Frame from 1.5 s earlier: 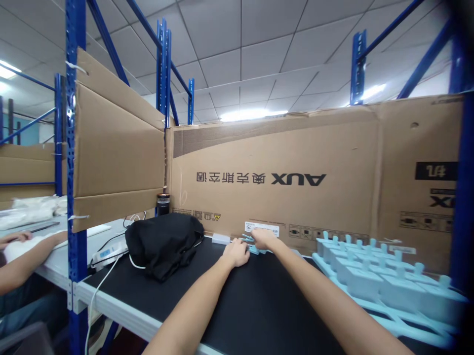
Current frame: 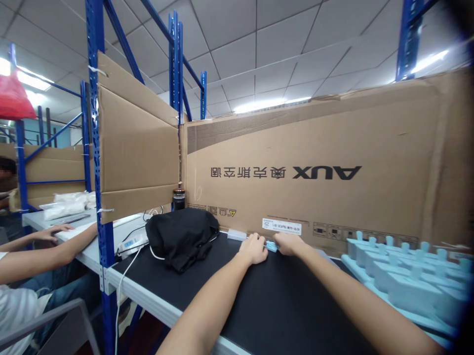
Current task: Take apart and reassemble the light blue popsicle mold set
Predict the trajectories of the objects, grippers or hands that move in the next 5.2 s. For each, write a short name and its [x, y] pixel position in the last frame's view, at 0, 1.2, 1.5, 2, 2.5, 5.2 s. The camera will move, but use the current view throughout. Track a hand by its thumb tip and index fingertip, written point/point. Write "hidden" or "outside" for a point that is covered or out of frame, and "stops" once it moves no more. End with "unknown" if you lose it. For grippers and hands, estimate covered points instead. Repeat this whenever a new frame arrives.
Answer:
left hand: [268, 249]/[265, 245] [268, 249]/[265, 246] [268, 249]/[266, 246] [268, 249]/[265, 247] [268, 249]/[265, 247] [242, 242]/[241, 236]

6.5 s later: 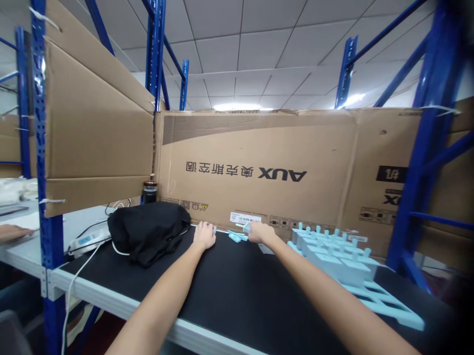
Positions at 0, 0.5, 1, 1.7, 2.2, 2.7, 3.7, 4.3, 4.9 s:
translucent popsicle mold cup: [249, 229] [243, 223] [238, 227] [237, 231] [236, 227] [235, 231] [240, 232] [257, 236] [241, 239]
light blue popsicle stick lid: [244, 226] [239, 221] [234, 227] [233, 233] [231, 227] [229, 231] [234, 235] [243, 245] hidden
left hand: [213, 234]/[212, 229] [226, 239]/[228, 236] [226, 240]/[228, 237] [230, 238]/[231, 234] [229, 234]/[228, 228] [229, 234]/[225, 226] [232, 243]/[233, 241] [218, 229]/[216, 227] [221, 236]/[220, 234]
right hand: [250, 236]/[251, 227] [236, 231]/[244, 222] [231, 230]/[240, 222] [241, 238]/[239, 231] [237, 234]/[234, 229] [237, 238]/[233, 230] [243, 238]/[242, 230] [251, 243]/[256, 231] [249, 248]/[243, 238]

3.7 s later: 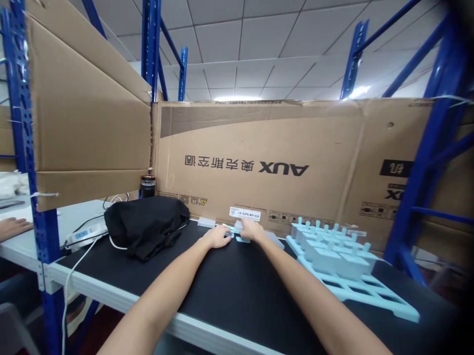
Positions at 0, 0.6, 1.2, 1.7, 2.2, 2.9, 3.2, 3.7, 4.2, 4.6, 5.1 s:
translucent popsicle mold cup: [240, 227] [257, 231] [241, 234] [240, 232] [241, 231] [256, 228] [279, 246] [266, 241] hidden hidden hidden
light blue popsicle stick lid: [234, 230] [243, 240] hidden hidden hidden hidden hidden hidden hidden hidden hidden
left hand: [232, 238]/[233, 236] [217, 224]/[216, 222] [220, 231]/[220, 229] [222, 227]/[221, 226] [229, 236]/[227, 233] [229, 236]/[230, 229] [229, 235]/[230, 231] [232, 237]/[232, 235] [235, 237]/[235, 232] [240, 244]/[241, 242] [233, 237]/[232, 236]
right hand: [243, 233]/[241, 225] [251, 239]/[256, 227] [249, 243]/[243, 233] [246, 237]/[243, 228] [246, 240]/[244, 230] [252, 237]/[257, 225] [285, 260]/[277, 246] [279, 260]/[270, 246] [249, 237]/[246, 231] [249, 236]/[244, 233] [245, 241]/[244, 239]

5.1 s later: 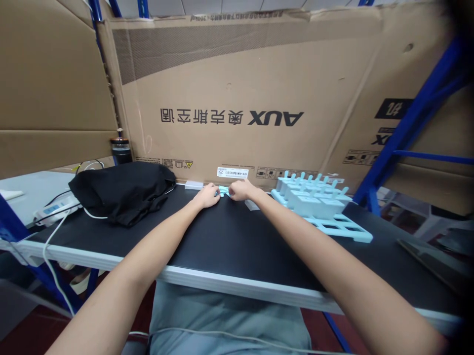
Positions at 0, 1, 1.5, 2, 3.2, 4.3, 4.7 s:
translucent popsicle mold cup: [334, 208] [334, 208] [327, 210] hidden [230, 181] [202, 198] [194, 197]
light blue popsicle stick lid: [341, 196] [341, 196] [336, 199] hidden [224, 190] hidden hidden
left hand: [220, 196]/[220, 195] [200, 182]/[198, 180] [234, 193]/[232, 190] [246, 197]/[243, 190] [198, 193]/[197, 187] [187, 182]/[189, 181] [186, 189]/[190, 185]
right hand: [232, 198]/[231, 197] [337, 209]/[347, 201] [312, 215]/[328, 217] unknown

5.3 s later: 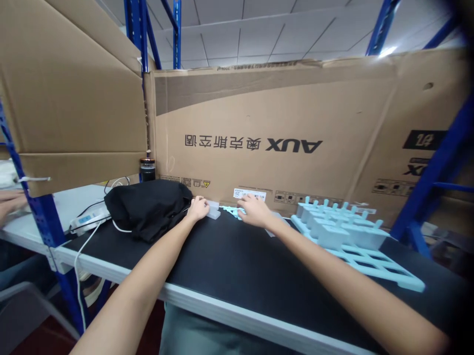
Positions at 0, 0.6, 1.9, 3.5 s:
translucent popsicle mold cup: [333, 238] [333, 238] [347, 233] [241, 210]
light blue popsicle stick lid: [335, 227] [335, 227] [356, 222] [232, 210]
right hand: [239, 211]/[238, 210] [343, 248]/[355, 245] [329, 233]/[350, 252] [235, 213]/[244, 203]

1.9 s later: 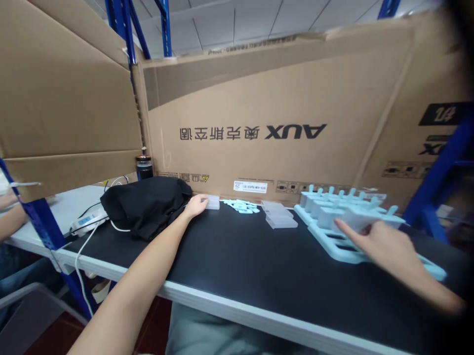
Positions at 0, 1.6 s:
translucent popsicle mold cup: [357, 223] [242, 204]
light blue popsicle stick lid: [368, 211] [233, 204]
right hand: [338, 223]/[361, 243] [236, 206]/[246, 196]

